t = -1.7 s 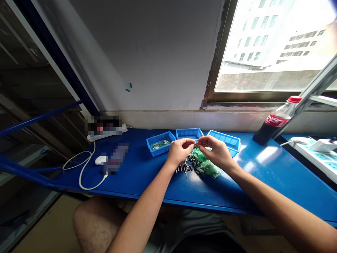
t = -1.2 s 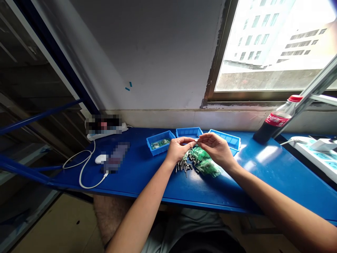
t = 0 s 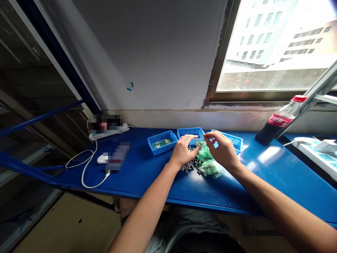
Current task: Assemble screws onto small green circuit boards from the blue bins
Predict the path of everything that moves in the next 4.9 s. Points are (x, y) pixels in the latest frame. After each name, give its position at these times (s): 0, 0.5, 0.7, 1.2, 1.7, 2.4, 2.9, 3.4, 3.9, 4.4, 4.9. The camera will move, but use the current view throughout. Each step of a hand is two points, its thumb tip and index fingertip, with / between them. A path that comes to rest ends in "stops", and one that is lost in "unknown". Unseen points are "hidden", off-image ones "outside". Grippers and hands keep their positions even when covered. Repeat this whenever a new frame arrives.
small translucent green bag: (204, 140) (198, 138) (198, 138) (198, 139) (201, 142) (197, 142) (199, 140) (194, 139) (199, 136) (198, 138) (197, 142)
left hand: (200, 146)/(200, 138) (200, 145)/(196, 136) (199, 145)/(195, 135) (199, 145)/(195, 137) (200, 148)/(202, 139) (199, 144)/(197, 133) (199, 143)/(198, 142) (195, 141)/(196, 139) (197, 142)/(195, 139) (197, 141)/(197, 140) (203, 147)/(200, 139)
right hand: (206, 140)/(202, 139) (201, 143)/(201, 136) (200, 145)/(200, 138) (201, 144)/(201, 139) (205, 138)/(205, 128) (201, 143)/(199, 143) (202, 141)/(202, 141) (202, 141)/(201, 137) (204, 139)/(203, 139) (202, 141)/(203, 135) (202, 142)/(202, 140)

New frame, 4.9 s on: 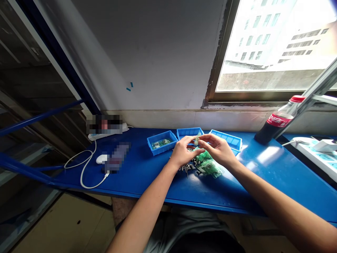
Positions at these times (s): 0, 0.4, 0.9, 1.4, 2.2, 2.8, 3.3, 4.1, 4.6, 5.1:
small translucent green bag: (196, 142) (196, 138) (198, 137) (196, 138) (169, 134) (168, 138) (167, 141) stops
small dark screw: hidden hidden hidden hidden hidden hidden (192, 153) (198, 143) stops
left hand: (202, 147)/(200, 139) (197, 143)/(197, 137) (198, 142)/(196, 140) (195, 141)/(197, 140) (170, 136)/(172, 130) (177, 136)/(178, 136) (192, 142)/(195, 141) (197, 145)/(201, 143) (196, 148)/(199, 137) (197, 144)/(200, 141)
right hand: (201, 142)/(201, 140) (200, 143)/(200, 137) (202, 140)/(203, 139) (201, 140)/(202, 136) (197, 149)/(194, 146) (193, 162)/(189, 161) (195, 156)/(193, 156) (199, 146)/(198, 145) (198, 146)/(200, 144) (201, 146)/(199, 143)

